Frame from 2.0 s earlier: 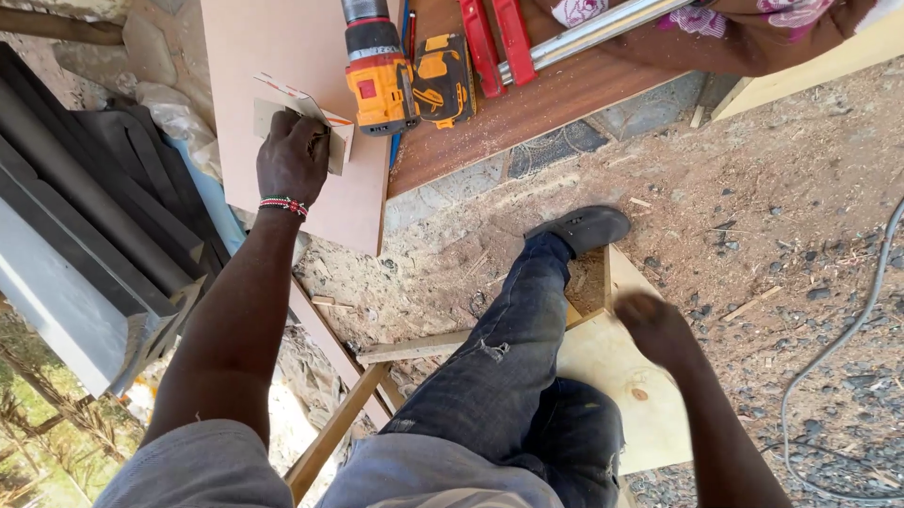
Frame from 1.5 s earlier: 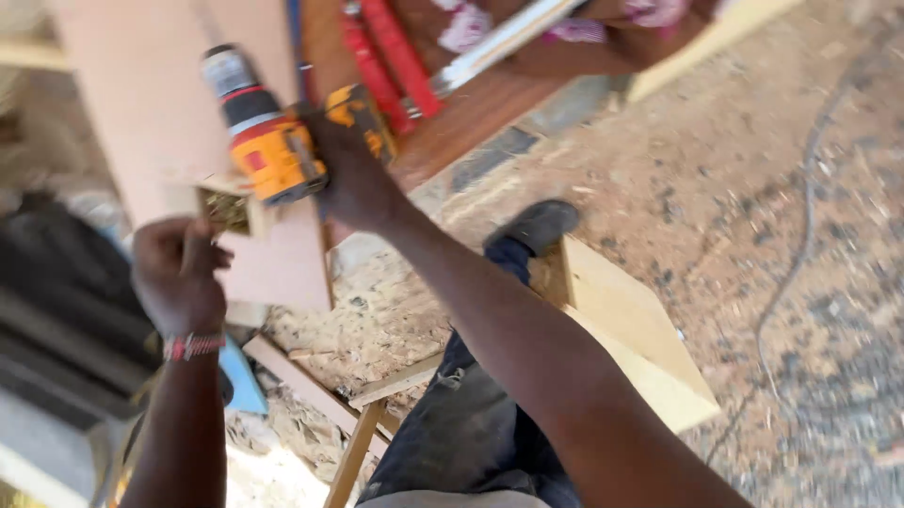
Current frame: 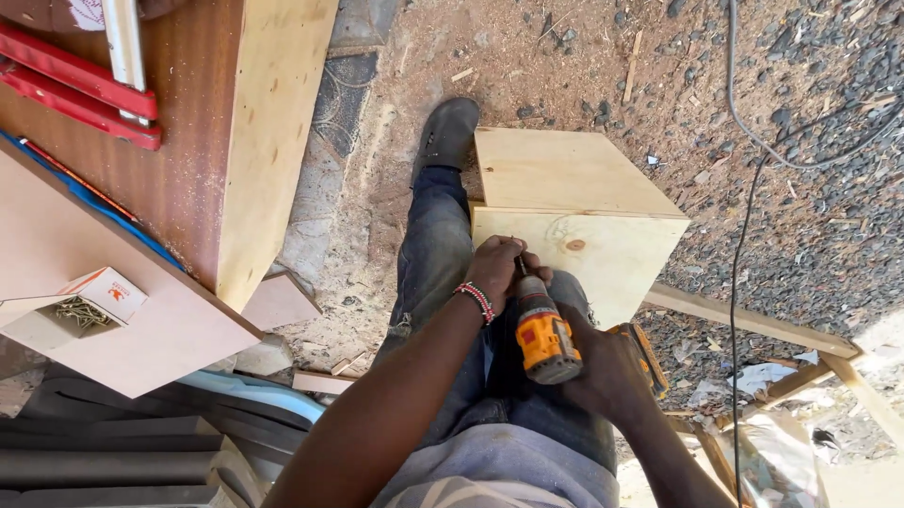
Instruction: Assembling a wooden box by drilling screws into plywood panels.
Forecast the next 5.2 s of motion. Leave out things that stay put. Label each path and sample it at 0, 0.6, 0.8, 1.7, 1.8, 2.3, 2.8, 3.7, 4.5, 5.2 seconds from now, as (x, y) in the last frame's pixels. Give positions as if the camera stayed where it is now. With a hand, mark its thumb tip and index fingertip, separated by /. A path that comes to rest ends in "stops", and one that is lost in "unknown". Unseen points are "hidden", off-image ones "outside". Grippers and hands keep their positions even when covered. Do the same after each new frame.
orange and black cordless drill: (551, 339) (524, 316) (523, 315) (515, 313) (513, 312) (510, 316) (511, 312) stops
small brass screw: (520, 262) hidden hidden hidden hidden (498, 239) stops
left hand: (521, 246)/(520, 242) (505, 241)/(513, 233) (504, 239)/(514, 231) (502, 242)/(512, 235) (502, 240)/(511, 233) (480, 213)/(453, 201) (486, 213)/(498, 207) (486, 219)/(499, 216) (490, 218)/(498, 209) (500, 215)/(495, 202)
right hand: (561, 374)/(560, 304) (533, 350)/(546, 317) (531, 348)/(548, 318) (514, 340)/(541, 318) (511, 336)/(540, 316) (506, 343)/(535, 308) (503, 337)/(534, 307) (503, 324)/(534, 301) (498, 328)/(535, 307) (498, 329)/(536, 313)

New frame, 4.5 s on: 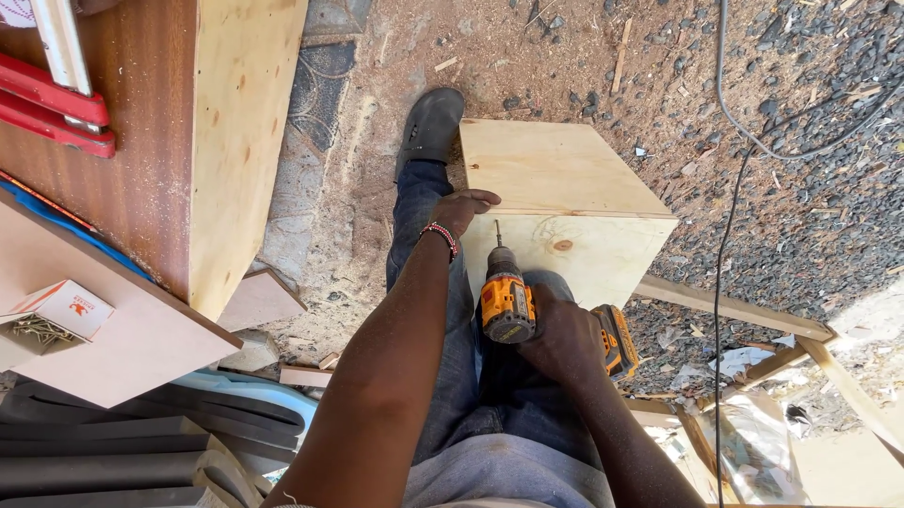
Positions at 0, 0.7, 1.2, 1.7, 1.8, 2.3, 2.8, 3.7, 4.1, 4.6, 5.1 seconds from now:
orange and black cordless drill: (508, 303) (507, 303) (507, 298) (505, 295) (505, 294) (503, 282) (536, 283) (542, 281) (527, 274) (560, 296) (537, 319)
small brass screw: (497, 224) (497, 224) (497, 224) (499, 223) (499, 223) (498, 216) (504, 215) (523, 217) (488, 226) stops
left hand: (489, 204)/(497, 195) (499, 201)/(494, 186) (497, 198)/(505, 191) (499, 201)/(507, 194) (498, 200)/(507, 193) (484, 196)/(482, 186) (528, 265)/(543, 264) (529, 258)/(541, 263) (465, 224)/(472, 198) (123, 260)/(118, 270) (7, 286)/(24, 301)
right hand: (495, 322)/(535, 298) (496, 323)/(535, 305) (502, 319)/(533, 303) (503, 311)/(532, 299) (503, 311)/(530, 299) (508, 302)/(529, 286) (528, 297)/(544, 286) (532, 289)/(548, 273) (540, 299)/(553, 274) (568, 324)/(577, 286) (532, 347)/(537, 296)

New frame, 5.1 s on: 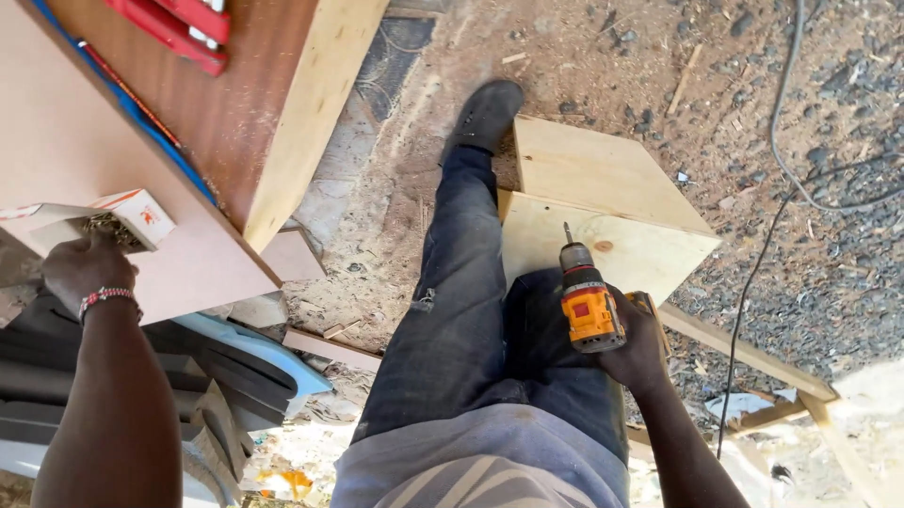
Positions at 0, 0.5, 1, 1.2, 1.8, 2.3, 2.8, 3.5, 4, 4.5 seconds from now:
orange and black cordless drill: (590, 310) (603, 341) (618, 365) (623, 364) (621, 363) (597, 369) (610, 365) (606, 377) (610, 325) (610, 324)
small brass screw: hidden hidden (599, 233) (616, 238) (614, 240) (626, 247) (675, 268) (637, 258) hidden hidden
left hand: (94, 229)/(105, 245) (257, 195)/(261, 176) (602, 212)/(596, 218) (620, 216)/(613, 221) (620, 217)/(616, 222) (636, 226)/(629, 231) (679, 250)/(667, 244) (647, 256)/(637, 253) (594, 246)/(597, 243) (589, 248)/(595, 246)
right hand: (584, 336)/(592, 289) (593, 352)/(595, 312) (599, 379)/(609, 329) (604, 370)/(616, 323) (601, 371)/(612, 327) (579, 374)/(604, 329) (590, 360)/(622, 328) (608, 375)/(623, 335) (604, 353)/(613, 320) (611, 349)/(614, 317)

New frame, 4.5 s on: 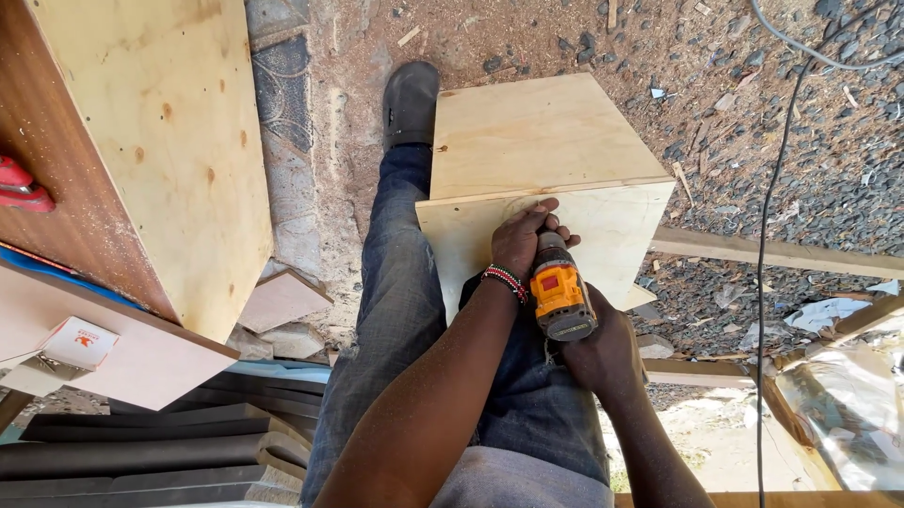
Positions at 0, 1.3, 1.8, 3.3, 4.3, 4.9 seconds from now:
orange and black cordless drill: (561, 294) (553, 293) (555, 295) (545, 289) (576, 328) (609, 343)
left hand: (543, 206)/(552, 200) (532, 212)/(542, 203) (532, 214)/(542, 205) (511, 190)/(538, 202) (511, 225)/(528, 192) (511, 225)/(527, 190)
right hand: (561, 323)/(569, 283) (550, 320)/(554, 300) (547, 320)/(554, 299) (538, 316)/(544, 291) (557, 346)/(563, 318) (572, 323)/(605, 288)

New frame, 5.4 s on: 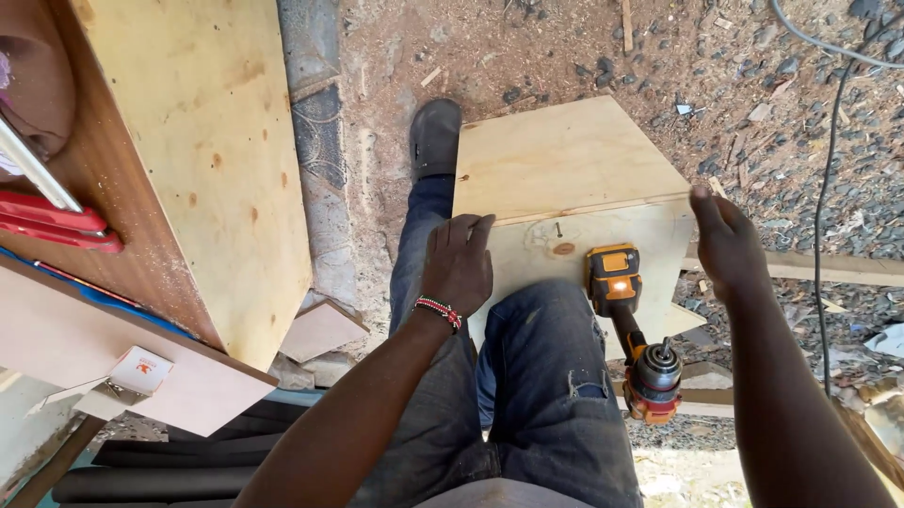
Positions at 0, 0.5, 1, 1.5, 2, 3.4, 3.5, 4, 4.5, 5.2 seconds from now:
orange and black cordless drill: (638, 350) (638, 350) (638, 350) (638, 350) (638, 350) (598, 301) (593, 301) (585, 297) (565, 295) (574, 287)
left hand: (484, 253)/(489, 217) (530, 257)/(527, 210) (548, 249)/(549, 207) (550, 244)/(551, 205) (549, 245)/(549, 203) (539, 249)/(549, 196) (537, 247)/(548, 194) (539, 247)/(549, 195) (537, 211)/(541, 192) (591, 273)/(600, 277)
right hand: (703, 191)/(691, 202) (658, 184)/(671, 192) (668, 179)/(684, 193) (679, 182)/(688, 190) (682, 181)/(690, 181) (603, 314)/(608, 277) (590, 324)/(604, 276) (581, 321)/(599, 272) (564, 319)/(576, 294) (571, 316)/(584, 301)

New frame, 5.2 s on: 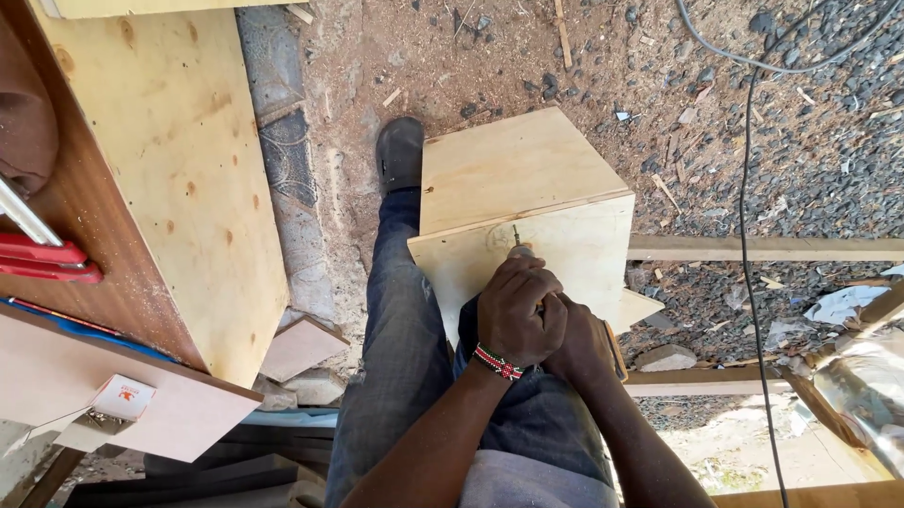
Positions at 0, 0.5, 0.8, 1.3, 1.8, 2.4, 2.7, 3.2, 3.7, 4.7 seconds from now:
orange and black cordless drill: (537, 299) (536, 297) (534, 293) (535, 287) (534, 289) (555, 306) (560, 314) (552, 308) (554, 303) (586, 330)
left hand: (551, 288)/(560, 291) (547, 282)/(558, 287) (544, 278)/(555, 282) (543, 274)/(554, 278) (544, 277)/(550, 272) (109, 319)/(106, 317) (122, 296)/(122, 301) (138, 312)/(135, 317) (94, 340)/(93, 349) (531, 189)/(528, 197)
right hand: (536, 324)/(548, 309) (533, 317)/(545, 304) (532, 312)/(545, 304) (534, 306)/(549, 300) (539, 300)/(557, 282) (555, 336)/(555, 304) (560, 342)/(557, 307) (553, 335)/(554, 304) (550, 330)/(555, 301) (559, 344)/(560, 326)

